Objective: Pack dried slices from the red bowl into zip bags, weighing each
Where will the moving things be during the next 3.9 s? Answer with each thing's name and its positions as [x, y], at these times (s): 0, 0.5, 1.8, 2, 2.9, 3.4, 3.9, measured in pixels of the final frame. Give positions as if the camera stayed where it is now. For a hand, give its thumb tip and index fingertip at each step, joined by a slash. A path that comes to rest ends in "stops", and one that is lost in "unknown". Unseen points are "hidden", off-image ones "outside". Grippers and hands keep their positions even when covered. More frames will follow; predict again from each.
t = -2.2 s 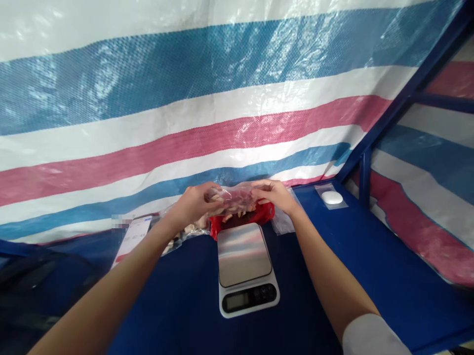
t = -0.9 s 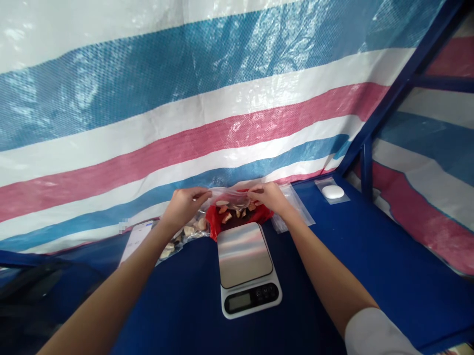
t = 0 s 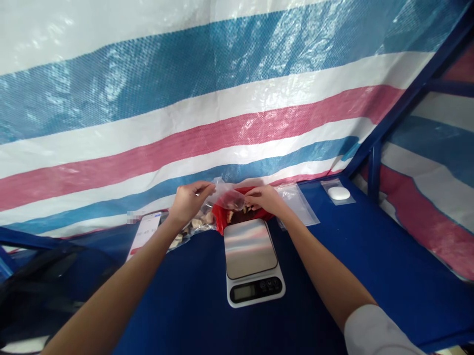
clear zip bag: [228, 196] [225, 194] [233, 203] [242, 217] [279, 226] [299, 213] [297, 204]
left hand: [213, 186]/[214, 190] [209, 186]/[208, 191] [216, 198]/[218, 205] [227, 213]/[230, 214] [273, 226]/[272, 227] [288, 224]/[286, 219] [301, 233]/[305, 228]
right hand: [245, 199]/[244, 203] [246, 197]/[244, 199] [256, 201]/[255, 199] [264, 210]/[262, 207] [297, 215]/[294, 205] [306, 199]/[302, 196] [293, 183]/[295, 183]

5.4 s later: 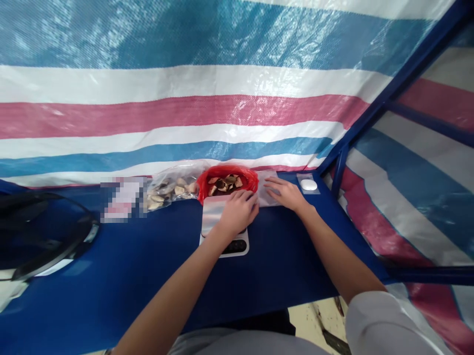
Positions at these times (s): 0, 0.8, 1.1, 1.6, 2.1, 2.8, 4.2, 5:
clear zip bag: [167, 188] [167, 188] [167, 188] [167, 188] [167, 188] [167, 188] [165, 191] [208, 208]
left hand: [257, 203]/[259, 199] [196, 221]/[195, 206] [196, 220]/[195, 206] [196, 220]/[195, 206] [181, 198]/[186, 190] [174, 194]/[178, 180] [159, 184]/[168, 177] [200, 212]/[201, 199]
right hand: [267, 190]/[262, 186] [253, 216]/[251, 205] unknown

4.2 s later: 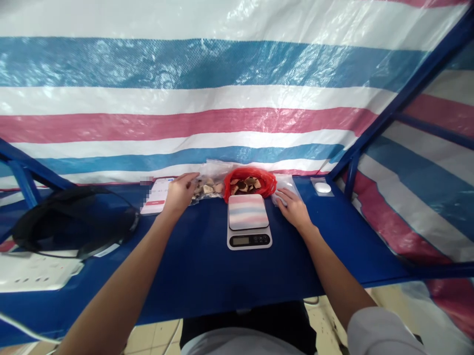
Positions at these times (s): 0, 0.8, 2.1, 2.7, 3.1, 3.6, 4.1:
clear zip bag: [198, 186] [238, 201] [239, 197] [236, 196] [236, 196] [234, 197] [232, 198]
left hand: [194, 180]/[200, 174] [235, 201]/[232, 193] [241, 192]/[241, 195] [242, 184]/[239, 193] stops
right hand: [278, 198]/[273, 193] [250, 191]/[245, 181] [244, 180]/[242, 181] [243, 180]/[240, 179] [242, 187]/[240, 190] [240, 190]/[241, 192] [239, 192]/[238, 193]

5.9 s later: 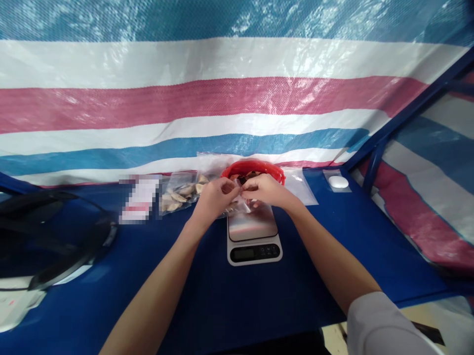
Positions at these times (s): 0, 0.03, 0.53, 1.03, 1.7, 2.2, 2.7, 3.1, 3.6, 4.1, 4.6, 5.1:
clear zip bag: [236, 202] [235, 202] [232, 200] [238, 195] [240, 191] [238, 195] [239, 190] [238, 175] [237, 168] [247, 161] [248, 159] [240, 160]
left hand: [239, 189]/[236, 192] [238, 190]/[236, 192] [229, 190]/[225, 189] [245, 209]/[241, 175] [244, 197]/[241, 176] [243, 196]/[239, 178] [238, 201]/[232, 188] [231, 189]/[223, 178] [231, 174]/[228, 169] [240, 161]/[239, 153] [241, 158]/[243, 148] [234, 157]/[229, 155]
right hand: [243, 196]/[244, 200] [243, 197]/[244, 200] [250, 192]/[249, 194] [246, 189]/[245, 191] [248, 180]/[243, 179] [234, 188]/[233, 192] [251, 179]/[244, 176] [258, 167]/[253, 164] [254, 155]/[251, 153] [263, 157]/[259, 159] [262, 160]/[259, 160] [253, 163]/[251, 166]

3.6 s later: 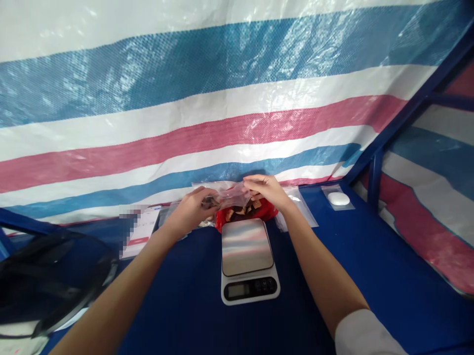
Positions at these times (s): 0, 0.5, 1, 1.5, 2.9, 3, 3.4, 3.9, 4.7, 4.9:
clear zip bag: [228, 197] [238, 189] [240, 186] [232, 188] [230, 190] [229, 190] [226, 187] [229, 188] [222, 188] [221, 192]
left hand: [222, 206]/[220, 200] [231, 191]/[231, 182] [232, 187]/[234, 176] [224, 187]/[221, 185] [216, 189]/[213, 189] [214, 187]/[213, 188] [212, 181]/[212, 182] [214, 184]/[213, 186] [208, 184]/[206, 184] [211, 187]/[208, 186]
right hand: [245, 184]/[242, 181] [254, 184]/[251, 185] [254, 186]/[252, 186] [246, 189]/[245, 191] [245, 192]/[245, 194] [245, 191]/[244, 193] [242, 193]/[242, 195] [244, 189]/[243, 192] [240, 191]/[238, 193] [240, 191]/[239, 192]

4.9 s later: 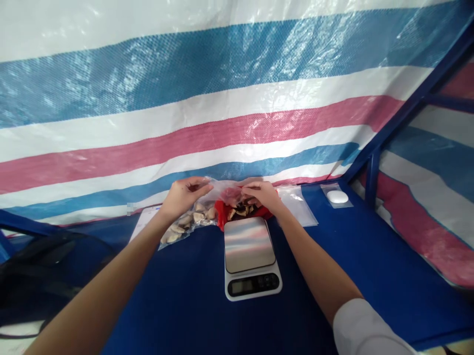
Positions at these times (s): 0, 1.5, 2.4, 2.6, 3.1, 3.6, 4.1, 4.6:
clear zip bag: [223, 191] [249, 233] [271, 215] [275, 216] [296, 208] [298, 203] stops
left hand: [213, 187]/[210, 185] [253, 237]/[249, 241] unknown
right hand: [241, 190]/[240, 191] [263, 221]/[261, 220] [278, 225]/[276, 220] [284, 224]/[281, 219] [295, 193]/[292, 184] [294, 186]/[291, 186] [284, 186]/[279, 186] [292, 196]/[283, 195]

